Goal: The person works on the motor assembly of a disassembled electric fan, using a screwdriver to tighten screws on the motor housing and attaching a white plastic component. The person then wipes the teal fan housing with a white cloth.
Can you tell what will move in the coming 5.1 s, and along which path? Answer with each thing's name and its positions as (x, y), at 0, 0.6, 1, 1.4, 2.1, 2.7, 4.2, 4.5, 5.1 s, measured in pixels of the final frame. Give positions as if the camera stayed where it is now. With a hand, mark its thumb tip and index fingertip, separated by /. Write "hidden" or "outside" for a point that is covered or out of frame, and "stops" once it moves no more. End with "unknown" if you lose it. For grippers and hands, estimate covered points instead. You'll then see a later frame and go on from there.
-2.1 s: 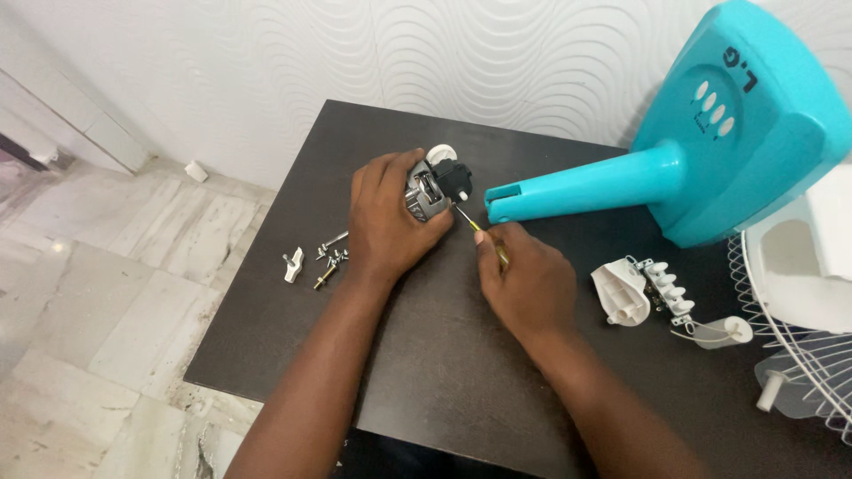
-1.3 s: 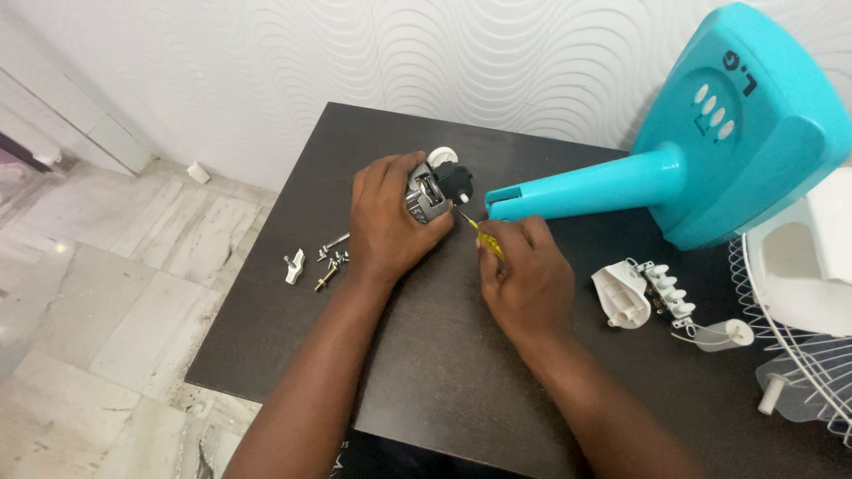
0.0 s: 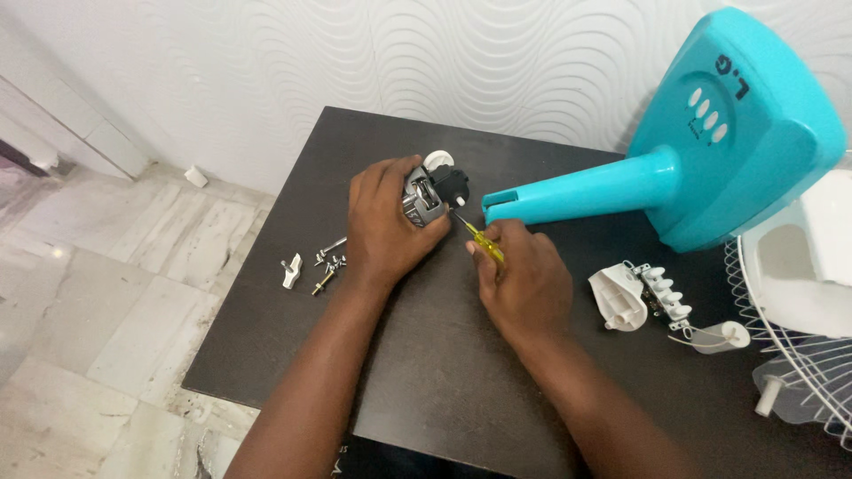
yellow-handled screwdriver: (481, 238) (483, 235) (485, 233) (484, 234) (477, 233) (481, 239) (498, 225) (492, 225) (500, 227)
right hand: (475, 251)/(492, 241) (477, 239)/(494, 244) (481, 239)/(494, 226) (476, 244)/(493, 239) (477, 237)/(495, 252) (475, 246)/(492, 236) (492, 231)/(507, 219) (488, 236)/(501, 217) (499, 232)/(509, 225)

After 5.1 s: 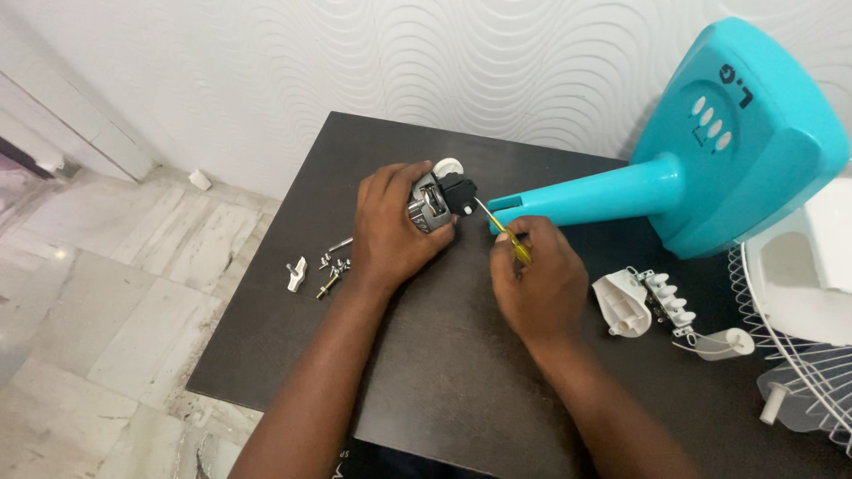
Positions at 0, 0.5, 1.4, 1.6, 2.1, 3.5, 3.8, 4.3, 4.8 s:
yellow-handled screwdriver: (505, 232) (502, 241) (490, 246) (492, 244) (489, 246) (485, 245) (480, 242) (477, 242) (484, 243)
right hand: (504, 236)/(514, 229) (500, 248)/(512, 243) (488, 251)/(500, 243) (488, 250)/(503, 244) (487, 254)/(501, 243) (479, 257)/(489, 241) (482, 247)/(488, 250) (476, 250)/(488, 269) (481, 251)/(492, 242)

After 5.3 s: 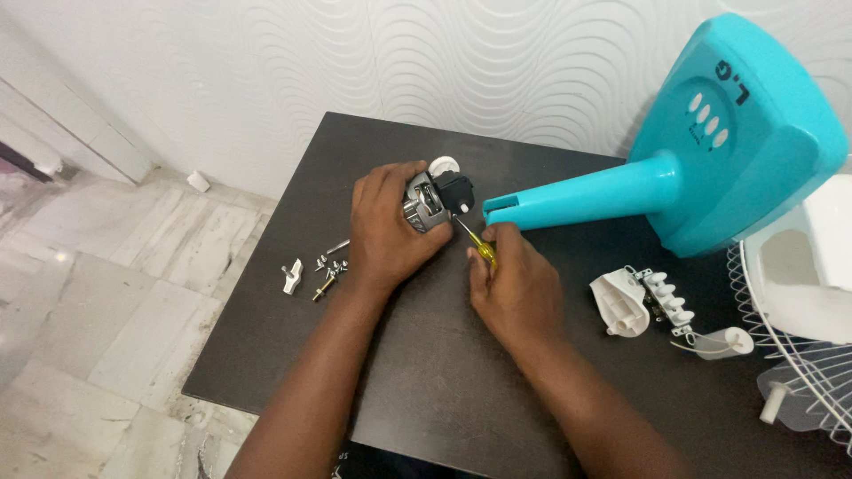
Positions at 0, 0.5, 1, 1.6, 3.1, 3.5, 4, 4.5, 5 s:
yellow-handled screwdriver: (481, 245) (473, 237) (473, 236) (490, 226) (489, 242) (482, 245) (483, 242) (483, 244) (474, 237)
right hand: (472, 250)/(489, 238) (474, 241)/(488, 252) (477, 240)/(490, 257) (494, 232)/(501, 236) (483, 243)/(497, 247) (473, 248)/(488, 243) (476, 251)/(487, 239) (476, 252)/(487, 239) (472, 243)/(486, 252)

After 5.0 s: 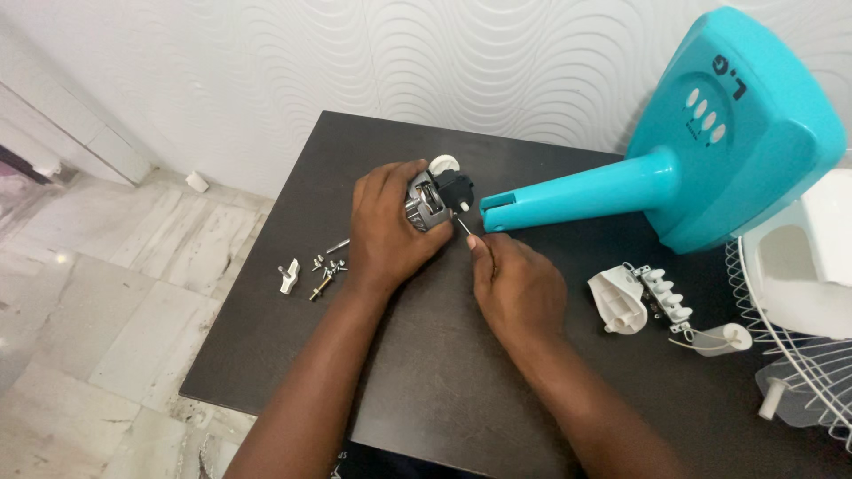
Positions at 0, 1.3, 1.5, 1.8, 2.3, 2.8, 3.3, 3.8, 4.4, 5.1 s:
yellow-handled screwdriver: (473, 237) (479, 245) (479, 245) (480, 245) (480, 243) (480, 241) (481, 245) (483, 245) (491, 244) (484, 246)

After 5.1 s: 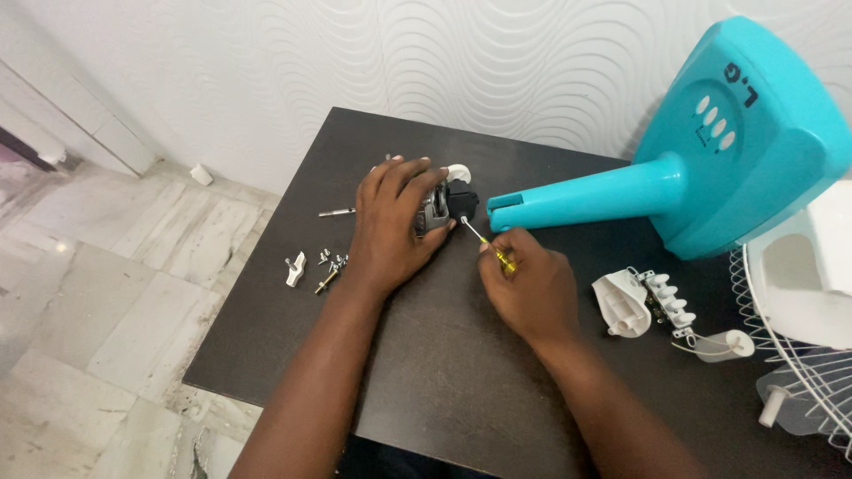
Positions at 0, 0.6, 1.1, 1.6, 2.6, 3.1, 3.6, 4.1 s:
left hand: (450, 229)/(442, 171) (419, 198)/(407, 172) (321, 224)/(320, 216) (308, 270)/(327, 261) (313, 273)/(331, 262) (349, 278)/(340, 247) (351, 287)/(338, 250) (356, 292)/(354, 265)

